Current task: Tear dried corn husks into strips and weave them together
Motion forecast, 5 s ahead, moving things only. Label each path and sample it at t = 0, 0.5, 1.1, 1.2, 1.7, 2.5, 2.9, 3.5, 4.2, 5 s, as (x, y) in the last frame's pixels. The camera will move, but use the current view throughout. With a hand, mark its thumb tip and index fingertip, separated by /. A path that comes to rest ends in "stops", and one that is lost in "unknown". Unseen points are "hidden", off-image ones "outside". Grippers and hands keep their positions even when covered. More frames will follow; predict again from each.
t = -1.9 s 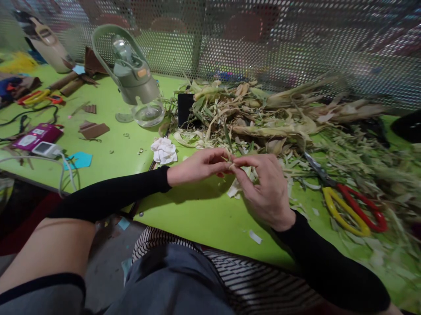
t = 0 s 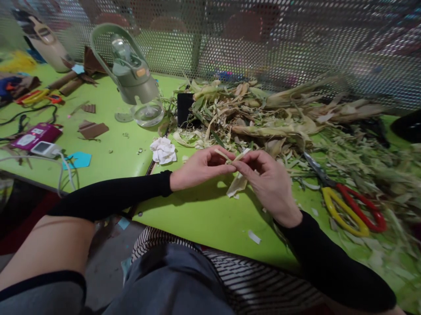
thin pale corn husk strips: (232, 160) (235, 163) (227, 165) (227, 164) (230, 165) (231, 167) (231, 168) (236, 167) (237, 170) (231, 165)
left hand: (239, 168)/(233, 161) (239, 163)/(233, 163) (238, 170)/(234, 168) (238, 174)/(232, 173) (244, 169)/(241, 180) (235, 174)/(241, 177) (233, 175)/(235, 173) (234, 175)/(240, 175) (236, 177)/(240, 175) (233, 169)/(237, 169)
right hand: (232, 159)/(238, 164) (236, 161)/(240, 165) (233, 167)/(224, 165) (233, 166)/(227, 165) (233, 166)/(229, 165) (237, 173)/(236, 176) (238, 172)/(234, 175) (235, 170)/(240, 174) (237, 170)/(238, 170) (235, 166)/(232, 168)

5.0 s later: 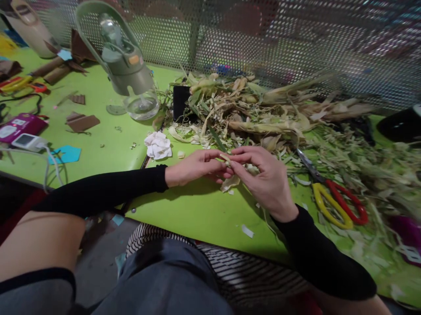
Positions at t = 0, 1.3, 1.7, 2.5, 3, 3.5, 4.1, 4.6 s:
thin pale corn husk strips: (228, 160) (229, 164) (239, 168) (234, 167) (233, 173) (235, 152) (227, 155) (228, 157)
left hand: (229, 165)/(233, 164) (236, 173)/(229, 160) (235, 170)/(233, 160) (231, 172)/(224, 170) (235, 178)/(234, 185) (219, 137)/(224, 140) (225, 154)/(233, 151) (230, 159)/(230, 157)
right hand: (231, 161)/(229, 163) (225, 163)/(228, 164) (241, 151)/(245, 160) (236, 160)/(244, 156) (230, 161)/(232, 168) (244, 146)/(245, 151) (228, 158)/(230, 161) (230, 158)/(233, 165)

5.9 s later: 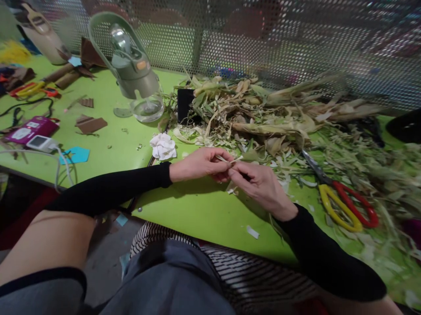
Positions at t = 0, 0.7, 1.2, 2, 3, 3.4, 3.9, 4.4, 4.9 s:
thin pale corn husk strips: (232, 164) (231, 158) (232, 163) (236, 161) (236, 160) (233, 164) (240, 163) (256, 153) (273, 149)
left hand: (234, 165)/(232, 166) (235, 161)/(230, 158) (232, 164)/(221, 175) (235, 163)/(230, 166) (234, 154)/(225, 161) (230, 163)/(218, 170) (238, 156)/(227, 168) (252, 161)/(243, 168) (272, 155)/(270, 165)
right hand: (230, 172)/(234, 185) (230, 157)/(237, 171) (230, 168)/(235, 169) (239, 155)/(236, 163) (236, 159)/(239, 172) (231, 166)/(238, 178) (240, 168)/(246, 184) (258, 146)/(256, 150) (285, 137)/(276, 147)

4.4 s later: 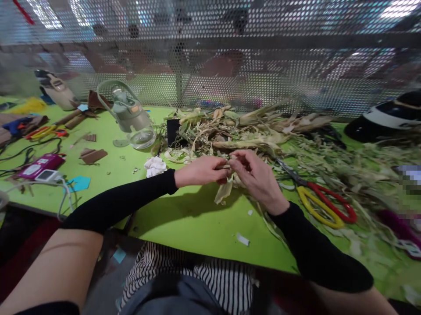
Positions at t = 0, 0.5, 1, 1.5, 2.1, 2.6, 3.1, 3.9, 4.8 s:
thin pale corn husk strips: (230, 164) (241, 160) (240, 170) (235, 163) (234, 168) (235, 167) (236, 170) (235, 179) (228, 159)
left hand: (229, 172)/(223, 178) (241, 165)/(242, 173) (239, 177)/(229, 183) (241, 166)/(235, 163) (238, 173)/(235, 179) (240, 171)/(235, 179) (235, 164)/(236, 175) (239, 178)/(237, 186) (234, 162)/(229, 159)
right hand: (228, 158)/(230, 162) (244, 150)/(243, 158) (240, 155)/(242, 165) (238, 152)/(237, 158) (231, 159)/(228, 160) (235, 161)/(236, 170) (241, 150)/(238, 158) (230, 162)/(240, 178) (232, 167)/(234, 173)

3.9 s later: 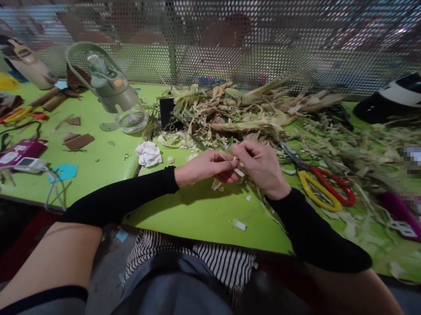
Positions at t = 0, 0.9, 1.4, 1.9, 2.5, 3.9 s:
thin pale corn husk strips: (236, 164) (230, 142) (232, 145) (234, 147) (229, 148) (226, 128)
left hand: (241, 162)/(238, 171) (237, 145)/(231, 142) (236, 147)/(231, 148) (235, 143)/(235, 144) (233, 149)/(230, 148) (218, 130)/(222, 131)
right hand: (232, 145)/(242, 162) (233, 151)/(235, 157) (232, 146)/(236, 159) (242, 134)/(249, 149) (229, 155)/(242, 168) (274, 121)/(272, 132)

